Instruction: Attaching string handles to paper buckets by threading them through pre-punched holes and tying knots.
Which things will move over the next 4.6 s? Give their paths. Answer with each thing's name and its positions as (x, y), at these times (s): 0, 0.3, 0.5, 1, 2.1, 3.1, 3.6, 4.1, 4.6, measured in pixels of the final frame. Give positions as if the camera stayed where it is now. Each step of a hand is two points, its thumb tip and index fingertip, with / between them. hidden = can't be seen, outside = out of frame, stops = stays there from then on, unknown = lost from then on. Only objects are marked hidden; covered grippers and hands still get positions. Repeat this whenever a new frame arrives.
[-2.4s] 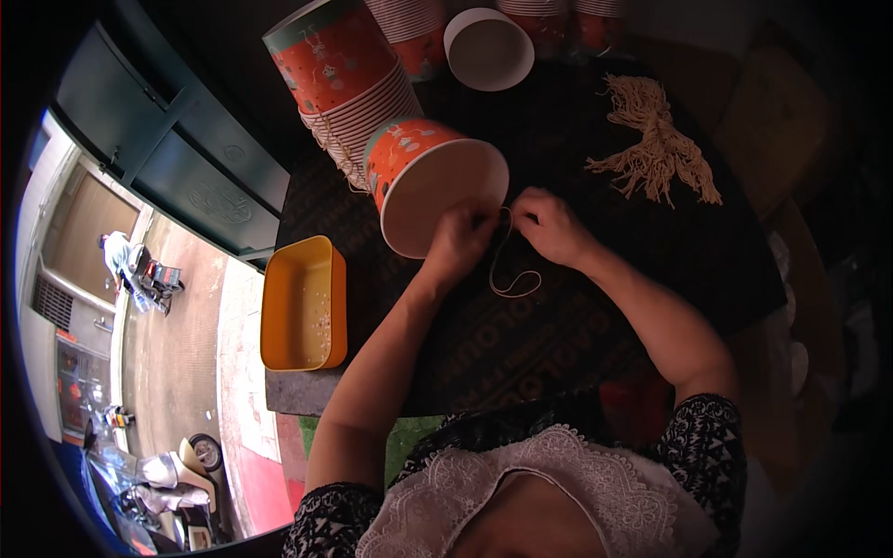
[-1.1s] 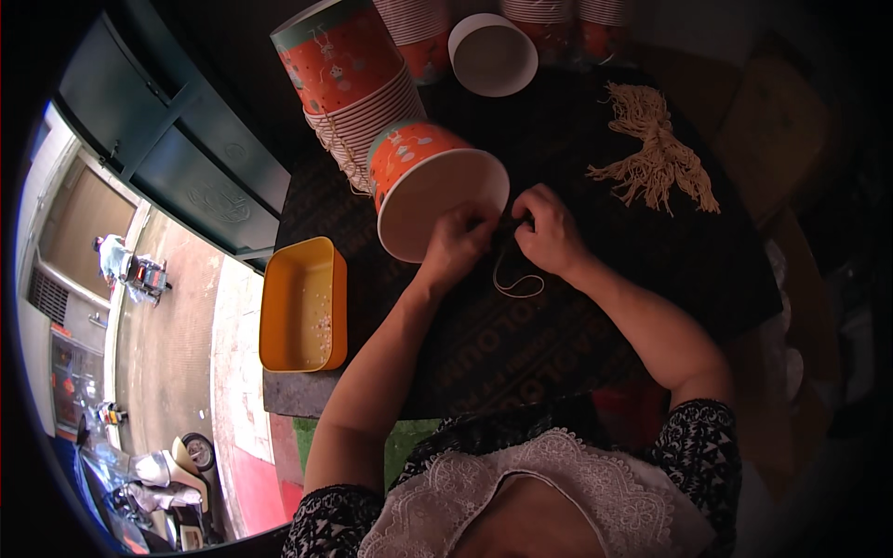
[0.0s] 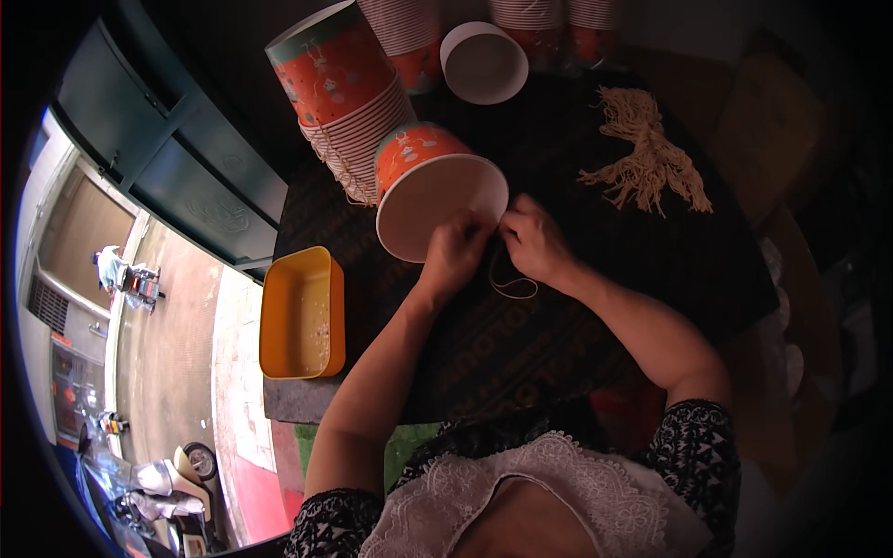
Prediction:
right hand: (505, 231)/(505, 230) (507, 232)/(508, 231) (506, 233)/(506, 230) (509, 218)/(508, 210) (498, 237)/(500, 231) (500, 232)/(503, 230) (500, 232)/(505, 230) (501, 231)/(503, 228) (500, 239)/(501, 237)

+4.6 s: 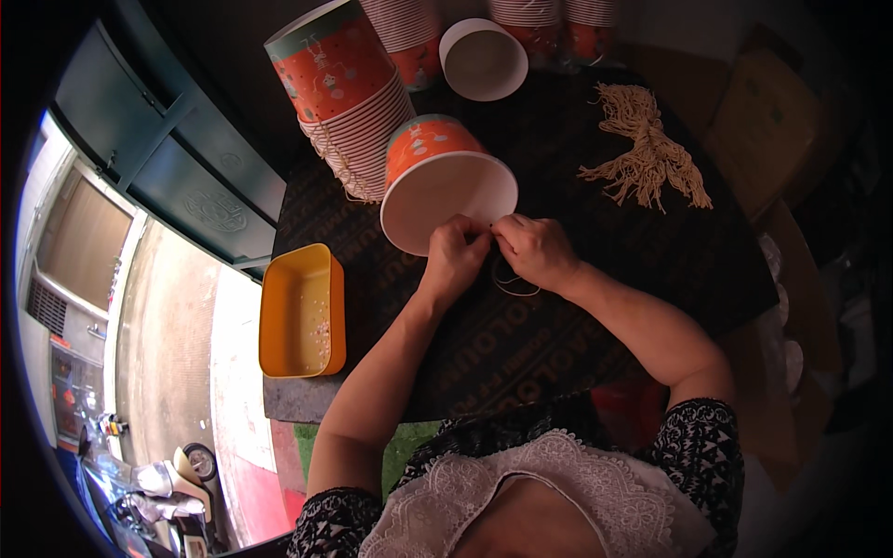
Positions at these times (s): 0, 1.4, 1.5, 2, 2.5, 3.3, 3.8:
orange patterned paper bucket: (446, 186) (444, 190) (441, 187) (440, 187) (426, 185) (447, 185) (484, 174)
beige handle string: (508, 287) (507, 286) (507, 285) (505, 285) (503, 281) (512, 268) (555, 233)
left hand: (485, 237)/(485, 232) (484, 238)/(485, 232) (481, 237)/(482, 233) (475, 232)/(474, 234) (463, 222)/(457, 229) (486, 236)/(483, 234) (442, 238)/(406, 200)
right hand: (501, 234)/(502, 233) (499, 232)/(498, 233) (500, 230)/(500, 231) (508, 238)/(510, 240) (505, 231)/(509, 235) (517, 192)/(524, 202) (563, 157)/(562, 171)

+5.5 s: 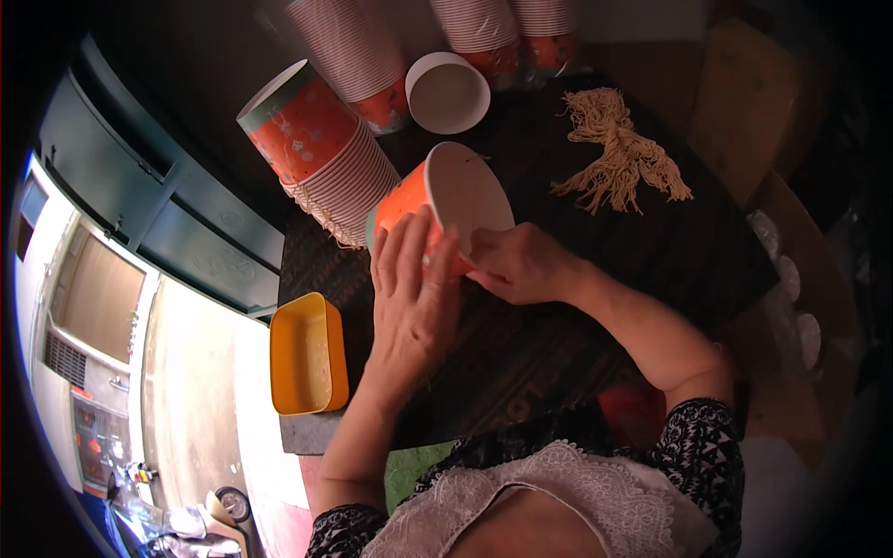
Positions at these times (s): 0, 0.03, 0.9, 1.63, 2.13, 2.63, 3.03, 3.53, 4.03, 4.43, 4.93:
orange patterned paper bucket: (441, 209) (439, 211) (399, 251) (398, 251) (398, 251) (399, 251) (404, 259) (409, 272) (408, 268) (406, 267) (397, 268)
beige handle string: (472, 265) (464, 267) (489, 226) (496, 233) (474, 274) (480, 218) (476, 227) (480, 237) (476, 231) (475, 233) (463, 244)
left hand: (447, 282)/(449, 229) (446, 284)/(453, 233) (413, 290)/(417, 257) (485, 313)/(488, 315) (474, 330)/(467, 328) (393, 296)/(381, 276) (410, 309)/(404, 304) (403, 305)/(400, 301) (404, 297)/(406, 287) (440, 290)/(451, 271) (442, 288)/(438, 284)
right hand: (478, 275)/(473, 263) (476, 279)/(471, 267) (606, 206)/(534, 240) (545, 229)/(512, 234) (489, 319)/(482, 306) (513, 198)/(512, 197) (494, 269)/(492, 267) (490, 301)/(491, 303) (483, 294)/(483, 295) (476, 295)/(480, 294) (473, 305)/(468, 279)

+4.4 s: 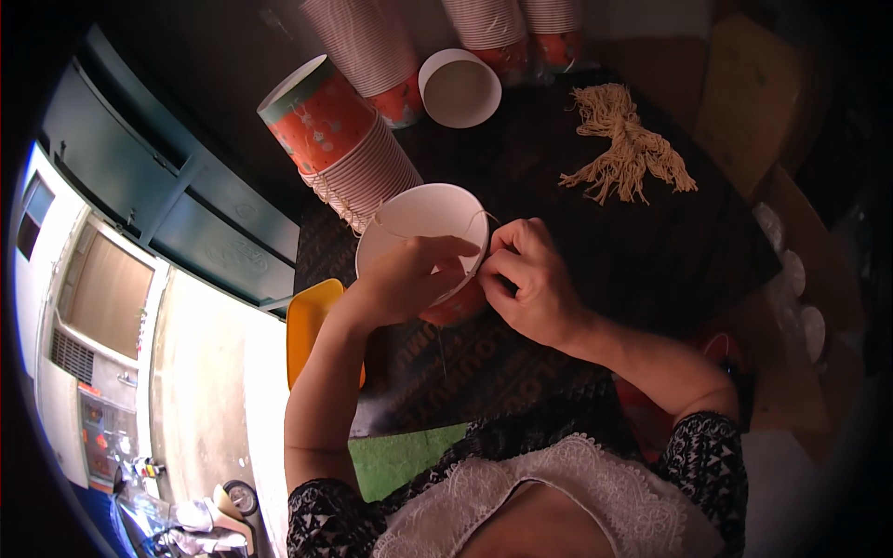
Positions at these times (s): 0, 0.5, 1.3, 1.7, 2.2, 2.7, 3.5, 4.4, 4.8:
orange patterned paper bucket: (424, 251) (415, 252) (432, 236) (415, 242) (432, 228) (432, 230) (436, 218) stops
beige handle string: (490, 218) (478, 228) (445, 236) (433, 241) (447, 235) (439, 242) (430, 234) (432, 269) (434, 268)
left hand: (457, 272)/(467, 254) (459, 270)/(454, 266) (465, 280)/(464, 277) (459, 266)/(458, 265) (465, 261)/(464, 255) (470, 251)/(473, 255) (489, 260)/(482, 257) (480, 260)/(478, 258) (486, 256)/(482, 258)
right hand: (491, 277)/(494, 275) (488, 286)/(484, 260) (494, 262)/(496, 264) (488, 255)/(486, 256) (497, 252)/(496, 256) (491, 249)/(495, 249) (486, 254)/(481, 250) (493, 248)/(487, 238) (494, 251)/(495, 247)

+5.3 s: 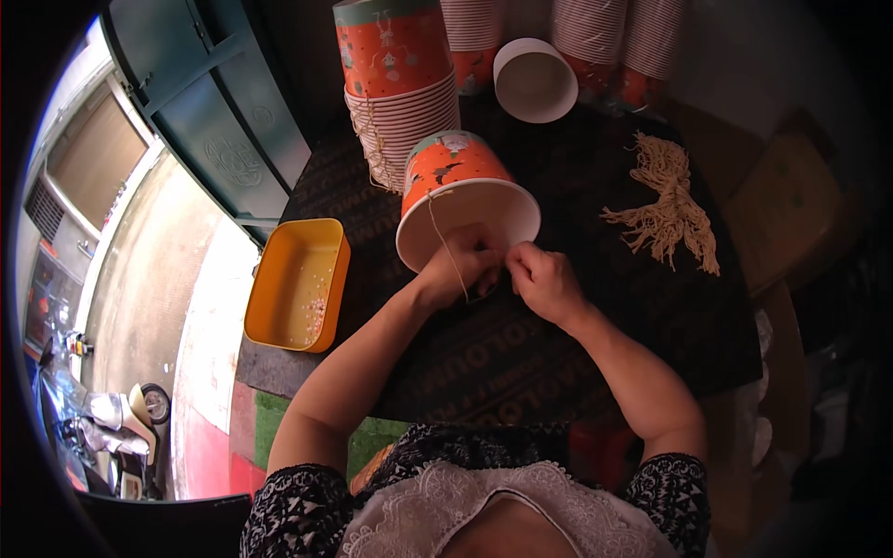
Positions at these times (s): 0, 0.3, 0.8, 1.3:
right hand: (512, 261)/(514, 261) (522, 247)/(522, 242) (522, 248)/(517, 238) (521, 250)/(514, 237)

